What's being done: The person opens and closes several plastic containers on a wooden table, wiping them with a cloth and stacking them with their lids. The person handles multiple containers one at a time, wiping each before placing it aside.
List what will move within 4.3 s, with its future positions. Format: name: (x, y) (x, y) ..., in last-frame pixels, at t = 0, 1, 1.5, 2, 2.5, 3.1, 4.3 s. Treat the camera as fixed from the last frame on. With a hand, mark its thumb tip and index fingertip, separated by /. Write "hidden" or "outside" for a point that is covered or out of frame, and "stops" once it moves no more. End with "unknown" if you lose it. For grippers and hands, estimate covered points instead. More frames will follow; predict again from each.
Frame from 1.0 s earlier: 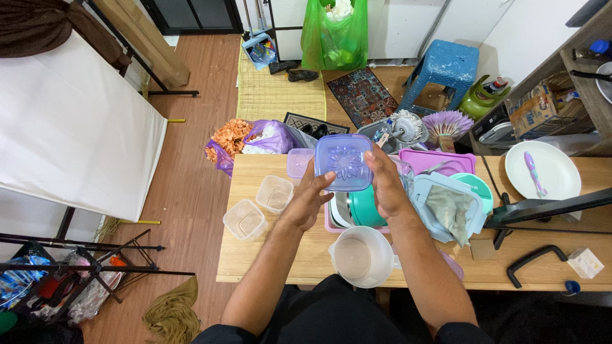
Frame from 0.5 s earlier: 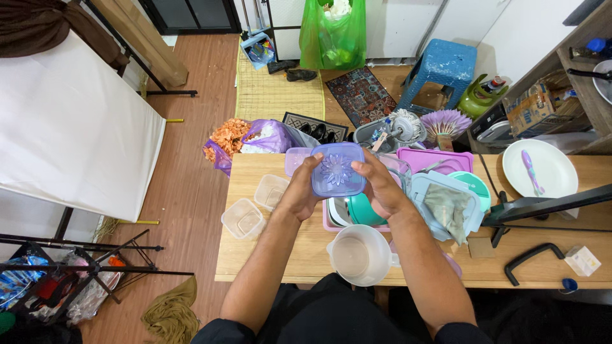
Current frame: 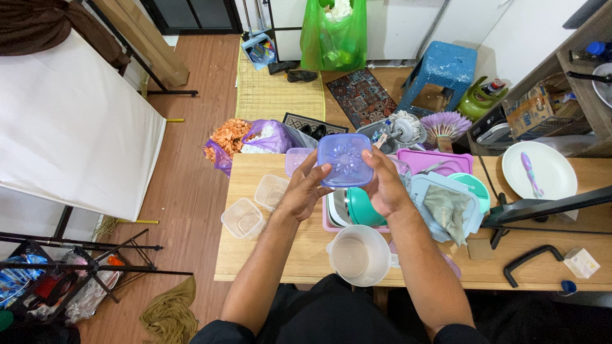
square container with blue-purple lid: (345, 161) (345, 169) (332, 170) (301, 151) (297, 148) stops
left hand: (327, 165)/(324, 147) (331, 169)/(321, 153) (309, 153)/(319, 156) (286, 136)/(279, 136) (290, 141)/(286, 140) (288, 143)/(280, 142) (403, 206)/(410, 184)
right hand: (367, 154)/(352, 145) (372, 151)/(347, 154) (354, 155)/(341, 151) (322, 143)/(321, 139) (310, 139)/(313, 134) (310, 142)/(314, 134) (413, 204)/(422, 186)

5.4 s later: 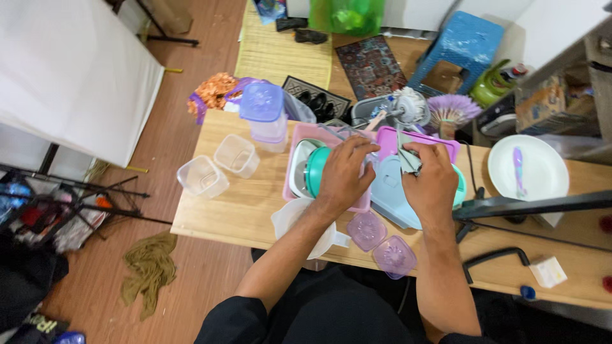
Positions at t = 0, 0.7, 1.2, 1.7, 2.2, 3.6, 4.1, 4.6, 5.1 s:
grey-green cloth: (408, 155) (305, 148) (296, 147) (249, 144) (339, 120) (348, 165) (319, 101) (343, 143) (338, 112)
clear square plastic container: (236, 156) (236, 156) (238, 152) (227, 163) (305, 162) (327, 116) (296, 140) (308, 120) (308, 103)
left hand: (370, 166)/(375, 148) (247, 157)/(215, 126) (248, 168)/(224, 125) (241, 183)/(237, 128) (262, 159)/(274, 108) (331, 141)/(288, 91) (307, 165)/(290, 93) (287, 127)/(273, 94) (315, 128)/(280, 102)
right hand: (408, 169)/(408, 148) (299, 146)/(301, 129) (285, 148)/(293, 132) (234, 171)/(226, 146) (353, 148)/(332, 131) (335, 178)/(349, 147) (328, 149)/(324, 116) (340, 152)/(345, 124) (313, 152)/(318, 122)

